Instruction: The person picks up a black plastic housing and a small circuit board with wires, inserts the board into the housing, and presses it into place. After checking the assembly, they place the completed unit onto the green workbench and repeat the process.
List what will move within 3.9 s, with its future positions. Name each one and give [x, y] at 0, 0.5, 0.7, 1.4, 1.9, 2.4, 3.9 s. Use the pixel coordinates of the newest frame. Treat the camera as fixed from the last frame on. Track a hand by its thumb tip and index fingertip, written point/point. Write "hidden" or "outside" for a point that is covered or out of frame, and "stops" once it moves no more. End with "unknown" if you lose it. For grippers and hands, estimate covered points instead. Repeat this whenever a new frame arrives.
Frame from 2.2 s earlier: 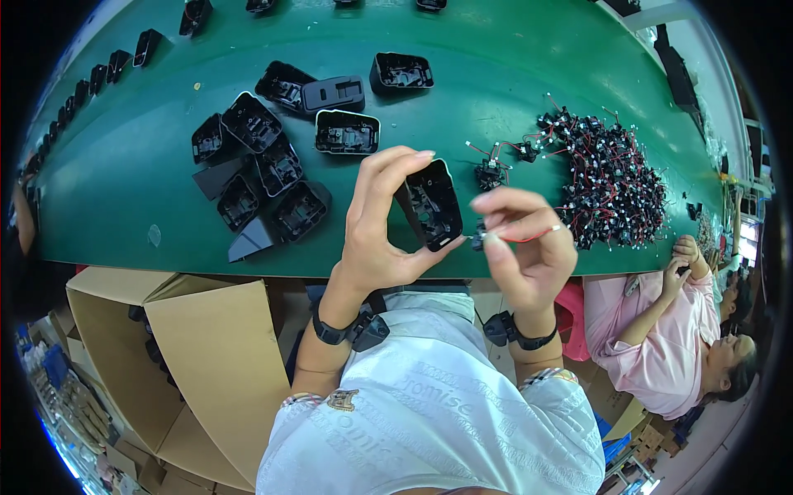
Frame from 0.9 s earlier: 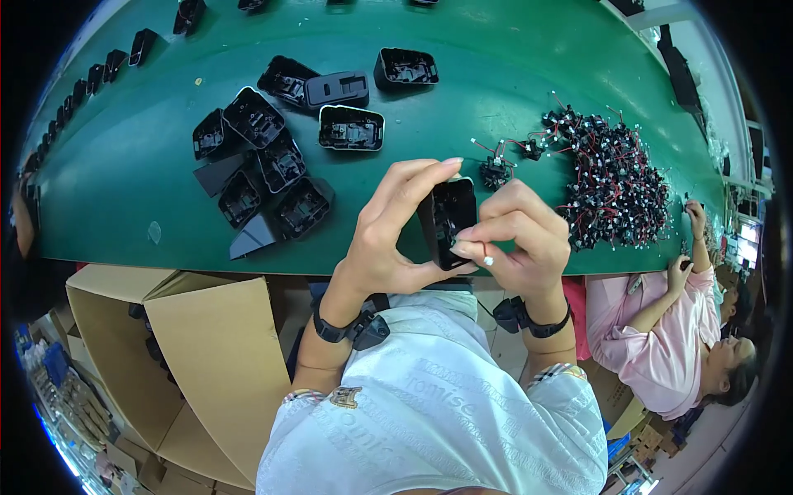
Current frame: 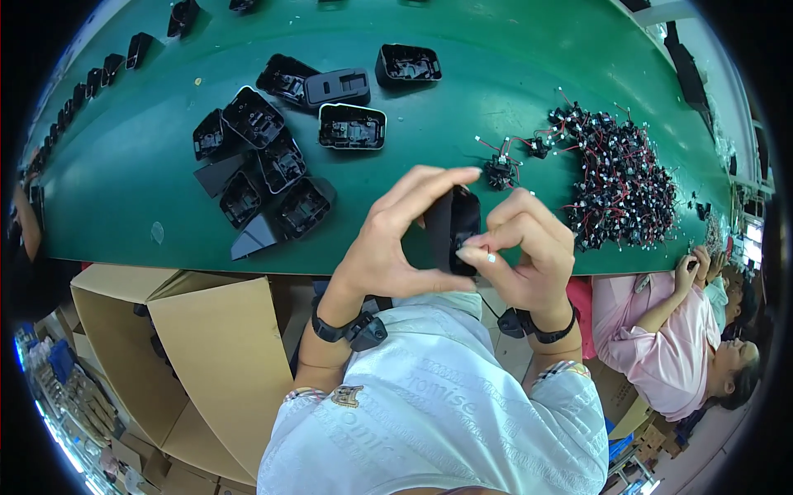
black plastic housing: [455, 230] [453, 228] [453, 226] [484, 245] [517, 143] outside outside
black plastic housing: [409, 64] [409, 64] [409, 64] [409, 64] [409, 64] [415, 65] [422, 183]
left hand: [466, 292]/[470, 175] [470, 276]/[465, 161] [467, 272]/[466, 168] [489, 275]/[497, 188] [467, 202]/[431, 138] [443, 95]/[424, 52] [442, 206]/[412, 140]
right hand: [457, 257]/[479, 249] [464, 256]/[465, 238] [465, 252]/[468, 237] [509, 300]/[485, 256] [523, 193]/[526, 167] [480, 9]/outside [539, 160]/[549, 125]

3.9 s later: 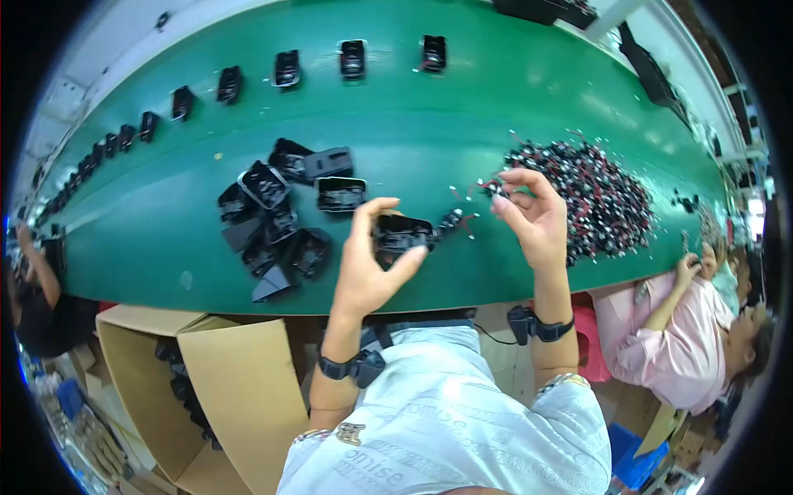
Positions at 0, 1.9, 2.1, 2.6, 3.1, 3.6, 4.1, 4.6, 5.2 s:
black plastic housing: [404, 234] [411, 277] [408, 271] [407, 278] [405, 281] [377, 273] [430, 252] [429, 244] [431, 245]
small wired circuit board: [493, 189] [422, 296] [412, 291] [407, 293] [401, 297] [379, 281] hidden hidden hidden
left hand: [421, 251]/[394, 201] [384, 221]/[418, 240] [383, 223]/[410, 240] [399, 222]/[416, 244] [394, 223]/[415, 250] [358, 211]/[391, 235] [417, 221]/[426, 217] [422, 211]/[426, 217] [428, 210]/[431, 218]
right hand: [499, 202]/[504, 171] [439, 295]/[437, 290] [427, 298]/[429, 290] [418, 298]/[416, 290] [422, 297]/[414, 289] [408, 313]/[399, 288] [434, 297]/[439, 260] [444, 288]/[441, 249] [443, 287]/[440, 245]

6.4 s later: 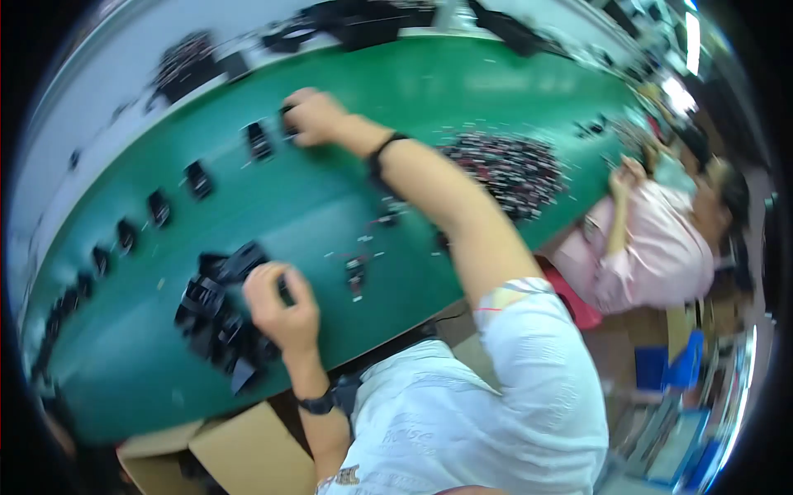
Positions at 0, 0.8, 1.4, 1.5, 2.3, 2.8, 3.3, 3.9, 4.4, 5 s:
black plastic housing: [290, 120] [261, 153] stops
black plastic housing: [284, 290] [309, 265] [310, 259] [310, 259] [310, 258] [310, 258] [310, 270] [328, 329] [329, 330] [322, 315]
small wired circuit board: hidden [381, 261] [370, 255] [386, 237] [374, 273] [380, 278] [374, 279] [353, 341] [354, 336] [331, 321]
left hand: [289, 273]/[285, 271] [326, 281]/[311, 258] [357, 277]/[349, 248] [358, 274]/[351, 245] [379, 288]/[361, 268] [380, 299]/[341, 266] [316, 298]/[302, 273] [309, 329]/[337, 285] [310, 331]/[339, 285] [300, 309]/[320, 268]
right hand: [299, 138]/[294, 130] [395, 275]/[383, 255] [376, 262]/[363, 242] [385, 240]/[382, 223] [387, 273]/[386, 266] [390, 280]/[390, 274] [381, 275]/[380, 269] [366, 339]/[359, 332] [365, 334]/[359, 330] [362, 342]/[342, 318]

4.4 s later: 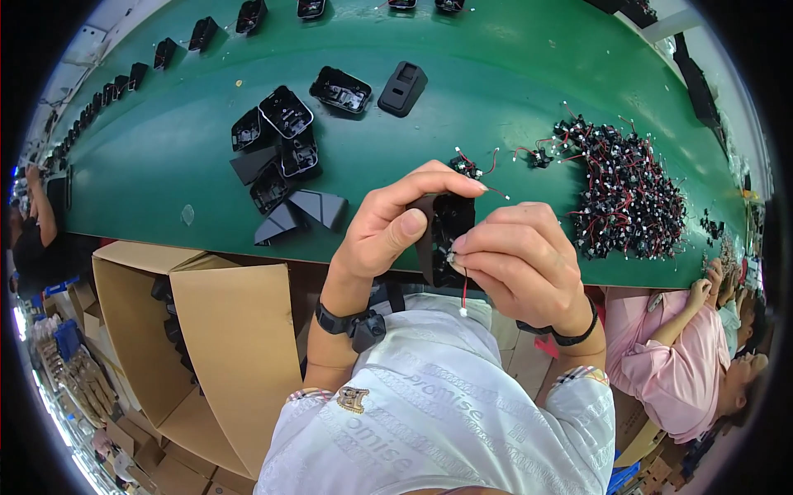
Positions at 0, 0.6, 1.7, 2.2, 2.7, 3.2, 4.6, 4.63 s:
black plastic housing: [446, 238] [440, 212] [518, 13] [501, 4] outside stops
black plastic housing: [403, 89] [403, 89] [416, 83] [433, 81] [432, 131] [439, 160] [423, 169] [424, 173]
small wired circuit board: [451, 257] [432, 222] hidden hidden hidden hidden hidden hidden
small wired circuit board: hidden hidden hidden hidden [466, 173] [479, 163] stops
left hand: [415, 222]/[470, 189] [411, 188]/[455, 156] [424, 107]/[419, 61] [439, 90]/[424, 49] [418, 122]/[425, 89] [455, 171]/[460, 155] [431, 153]/[442, 136] [419, 146]/[442, 136]
right hand: [462, 261]/[466, 256] [450, 268]/[452, 228] [509, 35]/[514, 23] [508, 23]/[509, 2] [471, 193]/[472, 159] [489, 177]/[494, 158] [487, 156]/[486, 144] [487, 160]/[487, 147]

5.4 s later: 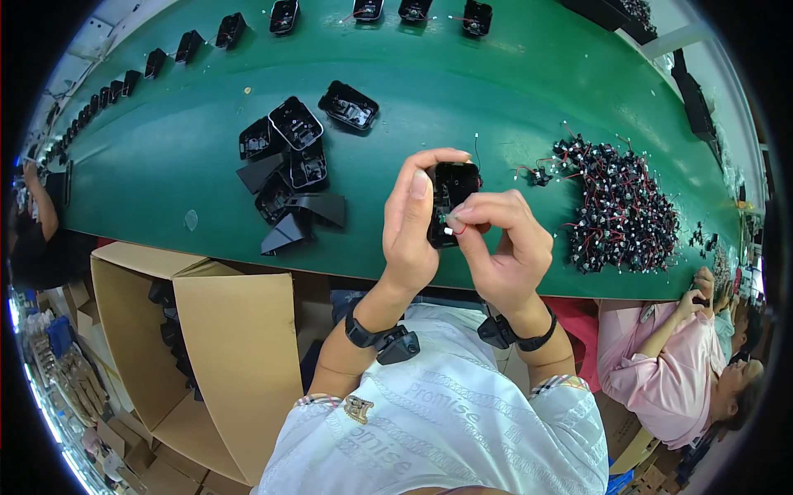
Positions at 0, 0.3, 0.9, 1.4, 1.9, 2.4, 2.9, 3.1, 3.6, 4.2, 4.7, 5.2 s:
black plastic housing: [452, 203] [444, 205] [463, 211] [528, 36] [518, 35] [472, 14] stops
black plastic housing: [349, 106] [349, 106] [349, 106] [357, 101] [365, 96] [429, 140] [423, 164] [416, 168] [425, 171] [453, 187] [456, 195] [462, 197]
small wired circuit board: hidden hidden hidden [472, 184] [472, 184] [472, 185] [452, 189] [452, 189] [471, 190] [481, 200] [464, 216] [457, 210]
small wired circuit board: hidden hidden hidden hidden hidden hidden [498, 192] hidden hidden hidden [494, 234] [494, 234]
left hand: [418, 174]/[459, 159] [408, 170]/[452, 156] [505, 177]/[469, 117] [406, 118]/[373, 76] [397, 122]/[371, 76] [434, 168]/[437, 123] [433, 191]/[443, 159] [424, 194]/[433, 156] [429, 198]/[438, 145] [464, 229]/[461, 152] [466, 239]/[461, 154] [465, 238]/[466, 143]
right hand: [454, 224]/[462, 218] [456, 238]/[462, 213] [478, 254]/[488, 227] [518, 56]/[528, 40] [514, 56]/[519, 39] [466, 211]/[488, 182] [484, 193]/[485, 178] [479, 197]/[480, 177] [474, 201]/[479, 189] [490, 209]/[495, 201] [475, 219]/[479, 211] [477, 232]/[475, 201]

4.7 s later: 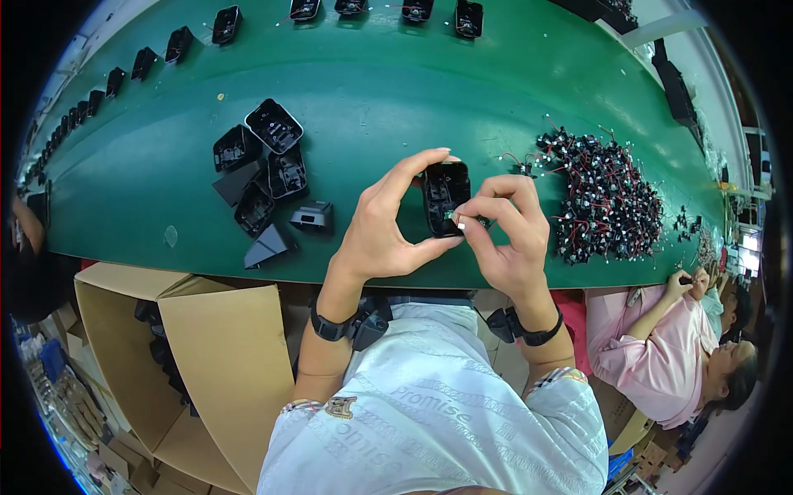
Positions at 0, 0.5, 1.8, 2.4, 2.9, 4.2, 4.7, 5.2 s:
black plastic housing: [446, 199] [452, 200] [512, 39] [510, 29] [493, 21] stops
black plastic housing: [312, 217] [312, 217] [312, 217] [312, 217] [320, 220] [398, 250] [399, 238] [402, 251]
small wired circuit board: [484, 222] [484, 222] [484, 222] [484, 222] [479, 233] [466, 210] [443, 249] [410, 271]
left hand: [455, 239]/[447, 153] [454, 238]/[452, 142] [486, 251]/[486, 191] [469, 247]/[476, 217] [362, 220]/[356, 193] [407, 268]/[414, 229] [397, 279]/[397, 185] [420, 296]/[404, 201]
right hand: [464, 219]/[467, 211] [466, 232]/[463, 201] [498, 62]/[519, 55] [502, 48]/[520, 33] [485, 245]/[482, 224] [470, 210]/[479, 205] [451, 251]/[454, 246] [419, 271]/[420, 266]

